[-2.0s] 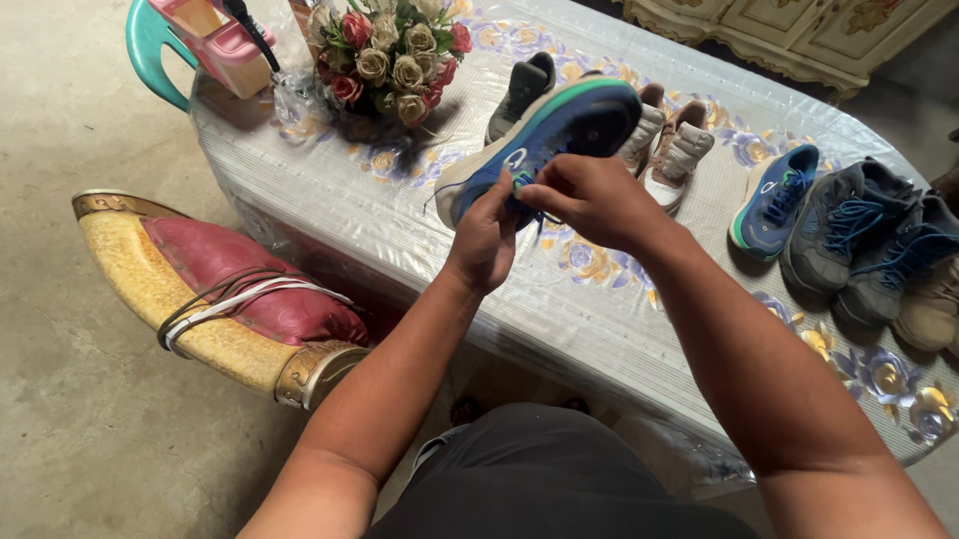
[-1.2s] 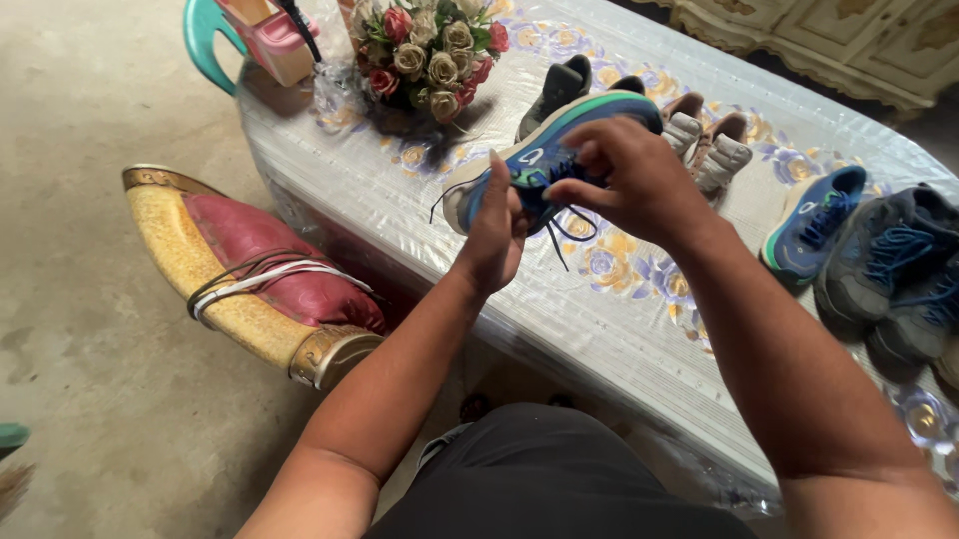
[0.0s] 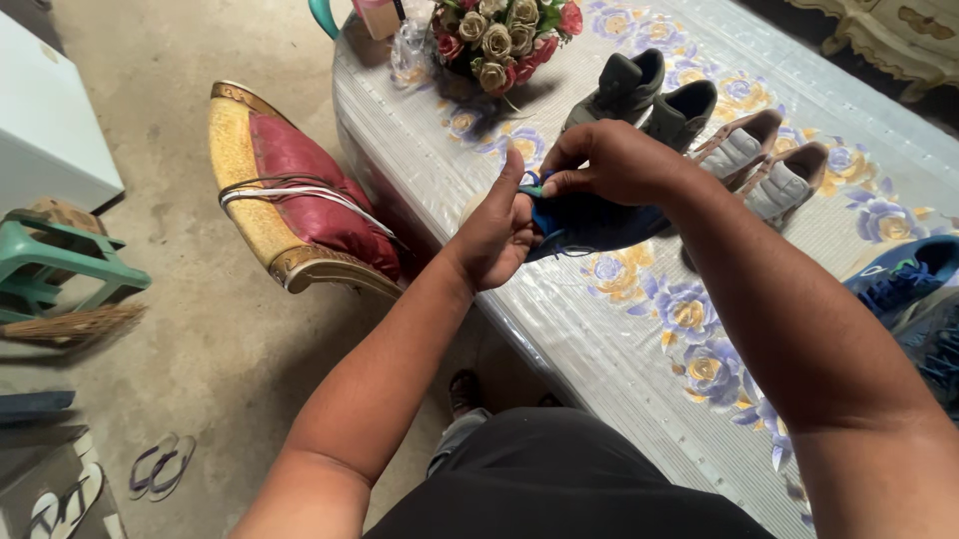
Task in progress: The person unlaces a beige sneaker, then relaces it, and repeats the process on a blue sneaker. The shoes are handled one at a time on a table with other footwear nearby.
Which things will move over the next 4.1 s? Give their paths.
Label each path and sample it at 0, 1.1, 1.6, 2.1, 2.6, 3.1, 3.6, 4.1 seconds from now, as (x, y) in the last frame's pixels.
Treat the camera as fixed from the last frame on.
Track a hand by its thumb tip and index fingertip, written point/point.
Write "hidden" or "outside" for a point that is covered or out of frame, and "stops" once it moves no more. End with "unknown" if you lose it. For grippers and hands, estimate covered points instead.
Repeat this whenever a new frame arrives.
blue sneaker with green trim and blue laces: (584, 217) (580, 198) (578, 198) (588, 217) (601, 229) (589, 206) (560, 179) (593, 200)
left hand: (504, 153)/(555, 222) (503, 139)/(568, 179) (496, 138)/(566, 172) (506, 147)/(573, 190) (535, 143)/(573, 210) (507, 135)/(569, 193) (502, 153)/(545, 171) (504, 156)/(562, 200)
right hand: (546, 189)/(543, 173) (552, 267)/(547, 221) (550, 267)/(543, 234) (558, 208)/(555, 176) (555, 154)/(566, 154) (556, 248)/(550, 219) (537, 228)/(554, 205) (556, 186)/(547, 176)

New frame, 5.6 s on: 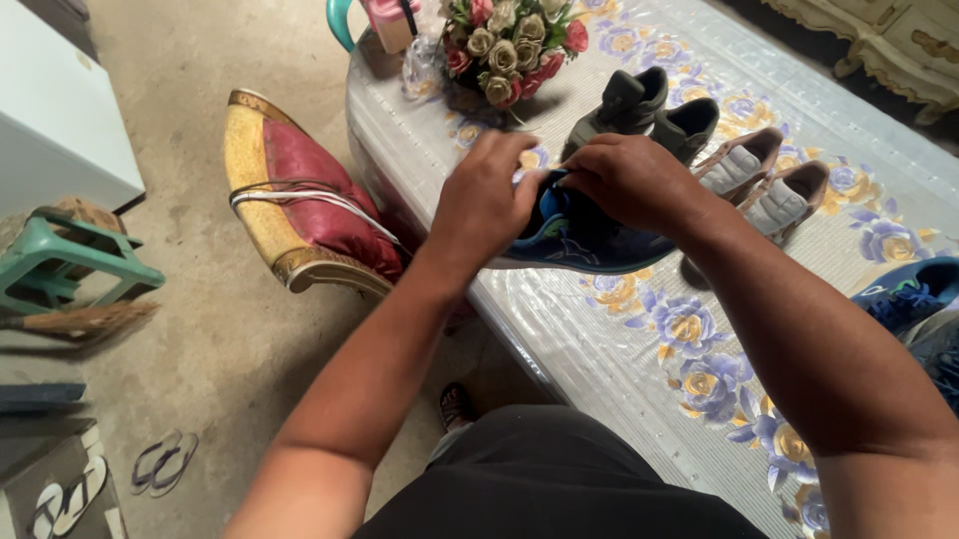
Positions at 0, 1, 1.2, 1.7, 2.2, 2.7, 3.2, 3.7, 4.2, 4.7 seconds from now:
blue sneaker with green trim and blue laces: (581, 228) (577, 212) (561, 182) (570, 161) (565, 174) (564, 199) (559, 213) (551, 214) (560, 227) (545, 236)
left hand: (538, 172)/(531, 145) (520, 185)/(527, 172) (499, 173)/(515, 155) (509, 180)/(522, 165) (515, 181)/(528, 166) (517, 195)/(528, 184) (517, 203)/(531, 186) (509, 205)/(518, 192) (515, 216)/(512, 200) (505, 196)/(500, 188)
right hand: (568, 183)/(570, 172) (627, 154)/(620, 167) (588, 177)/(589, 156) (552, 187)/(566, 165) (569, 182)/(567, 167) (575, 181)/(576, 178) (560, 198)/(549, 175) (574, 171)/(558, 141) (594, 133)/(598, 98) (545, 236)/(531, 181)

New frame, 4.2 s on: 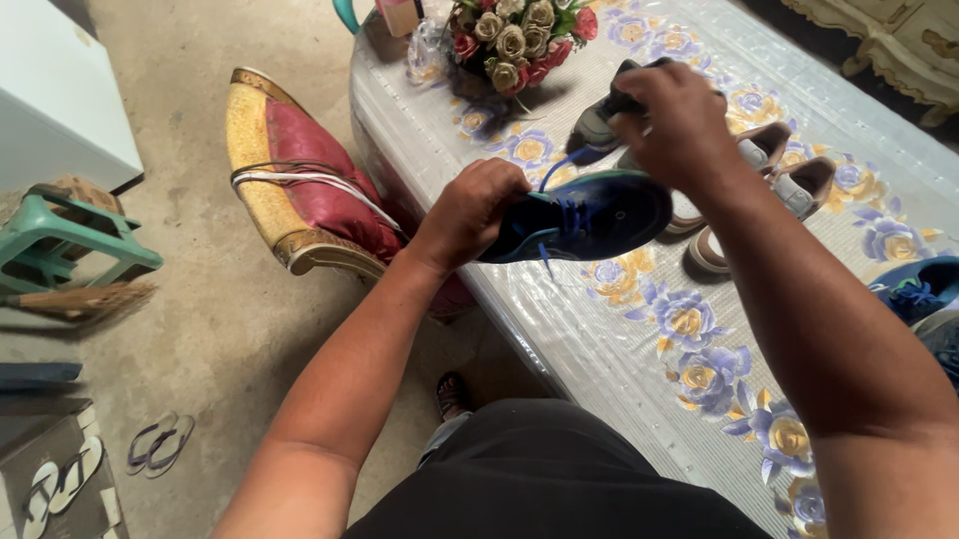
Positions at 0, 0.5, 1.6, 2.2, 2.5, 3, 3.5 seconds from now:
blue sneaker with green trim and blue laces: (569, 219) (553, 227) (580, 223) (591, 233) (580, 225) (583, 229) (558, 183)
left hand: (524, 206)/(522, 190) (514, 185)/(510, 177) (543, 216)/(552, 177) (532, 222)/(545, 206) (536, 220)/(541, 202) (537, 222)/(541, 207) (507, 201)/(510, 190)
right hand: (607, 123)/(613, 87) (554, 227)/(541, 171) (573, 165)/(586, 147) (574, 202)/(566, 198) (575, 182)/(563, 153) (580, 154)/(571, 164) (610, 174)/(621, 150)

